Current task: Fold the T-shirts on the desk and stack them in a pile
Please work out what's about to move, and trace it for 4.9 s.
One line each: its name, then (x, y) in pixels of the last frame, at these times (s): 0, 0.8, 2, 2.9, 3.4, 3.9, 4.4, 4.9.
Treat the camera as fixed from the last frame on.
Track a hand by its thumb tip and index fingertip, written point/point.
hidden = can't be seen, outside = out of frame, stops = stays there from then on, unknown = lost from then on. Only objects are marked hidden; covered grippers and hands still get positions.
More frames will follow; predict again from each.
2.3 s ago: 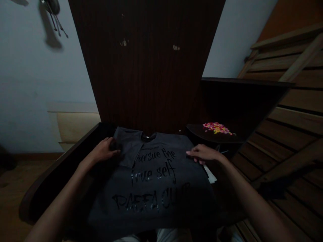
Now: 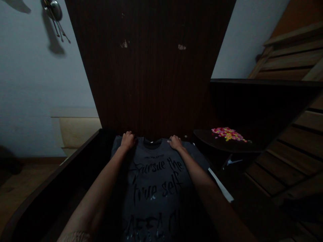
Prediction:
left hand: (136, 138)/(135, 138) (139, 140)/(139, 138) (121, 144)/(125, 142) (113, 136)/(112, 132) (114, 147)/(111, 148) (116, 143)/(113, 146) (116, 146)/(113, 143) (129, 151)/(130, 145)
right hand: (168, 141)/(169, 141) (172, 142)/(169, 139) (138, 157)/(139, 154) (136, 149)/(138, 151) (136, 148)/(139, 147) (138, 153)/(140, 151) (139, 158)/(143, 151) (138, 159)/(138, 156)

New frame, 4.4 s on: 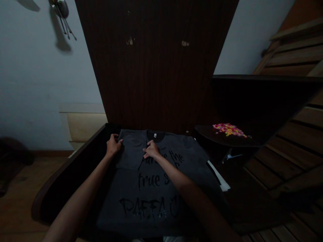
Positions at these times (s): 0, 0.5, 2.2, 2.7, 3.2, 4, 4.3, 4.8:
left hand: (122, 140)/(118, 136) (133, 143)/(134, 139) (193, 167)/(192, 156) unknown
right hand: (142, 151)/(146, 145) (142, 151)/(141, 149) (201, 148)/(202, 143) (191, 163)/(182, 150) (188, 149)/(180, 143) (189, 138)/(186, 137) (191, 140)/(187, 139) (185, 158)/(183, 151)

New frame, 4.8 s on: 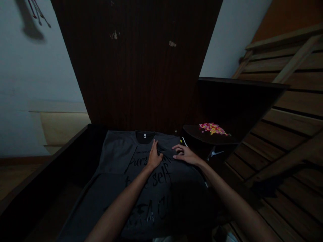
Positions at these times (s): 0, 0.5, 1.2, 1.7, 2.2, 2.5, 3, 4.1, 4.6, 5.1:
left hand: (161, 154)/(158, 141) (156, 148)/(157, 148) (164, 155)/(164, 148) (164, 155)/(163, 147) (159, 157)/(158, 149) (160, 158)/(161, 149) (151, 152)/(153, 148) (114, 139)/(108, 130) (113, 137)/(112, 131) (115, 139)/(115, 138)
right hand: (174, 159)/(172, 151) (177, 143)/(175, 141) (179, 137)/(177, 137) (172, 160)/(169, 151) (189, 164)/(178, 155) (191, 164)/(180, 157) (170, 148)/(164, 143) (174, 140)/(176, 134) (173, 138)/(175, 132) (175, 139)/(174, 136)

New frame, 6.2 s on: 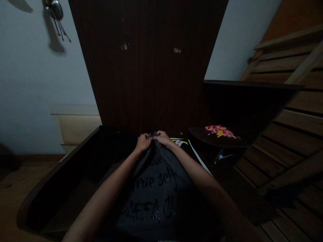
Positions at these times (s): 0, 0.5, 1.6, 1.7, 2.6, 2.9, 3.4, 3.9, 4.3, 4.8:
left hand: (151, 137)/(150, 139) (150, 140)/(151, 141) (117, 137)/(116, 136) (116, 137)/(115, 137) (116, 138)/(115, 137) (115, 138)/(115, 138) (116, 138)/(115, 137) (121, 135)/(119, 137) (146, 133)/(145, 134) (152, 136)/(152, 136)
right hand: (153, 139)/(156, 137) (152, 137)/(154, 139) (185, 137)/(184, 135) (179, 141)/(180, 140) (165, 151)/(167, 152) (175, 143)/(178, 139) (181, 140)/(182, 139) (178, 134)/(180, 136) (158, 134)/(161, 133) (154, 134)/(154, 135)

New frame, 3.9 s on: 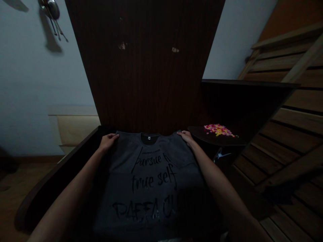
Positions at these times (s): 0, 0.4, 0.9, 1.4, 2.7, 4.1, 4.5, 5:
left hand: (120, 135)/(119, 137) (145, 133)/(144, 134) (151, 135)/(151, 136) (153, 136)/(152, 136) (171, 162)/(160, 159) (154, 175)/(157, 172) (163, 169)/(158, 169) (141, 162)/(144, 158)
right hand: (177, 133)/(180, 135) (157, 133)/(160, 133) (153, 133)/(153, 134) (154, 132)/(154, 132) (154, 132)/(152, 131) (156, 124)/(155, 124) (156, 124)/(155, 124) (162, 122)/(157, 123)

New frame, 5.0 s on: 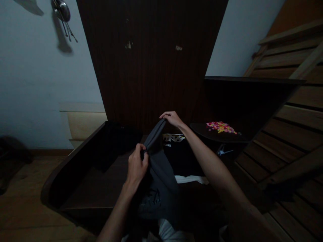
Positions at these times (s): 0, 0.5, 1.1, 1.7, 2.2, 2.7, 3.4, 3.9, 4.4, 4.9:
dark gray T-shirt with black lettering: (155, 175) (134, 162) (150, 160) (156, 165) (149, 162) (149, 160) (149, 154) (149, 144) (154, 160) (152, 164)
left hand: (144, 153)/(147, 150) (127, 122)/(134, 122) (145, 134)/(145, 130) (148, 162)/(146, 160) (127, 153)/(125, 159) (128, 160)/(124, 164) (112, 152)/(113, 157) (97, 140)/(95, 151) unknown
right hand: (164, 118)/(160, 119) (165, 105)/(163, 102) (177, 89)/(178, 86) (187, 96)/(188, 94) (194, 96)/(195, 94) (195, 94)/(196, 94) (197, 97)/(198, 97) (215, 103)/(216, 102) (202, 128)/(201, 128) (193, 140)/(193, 140)

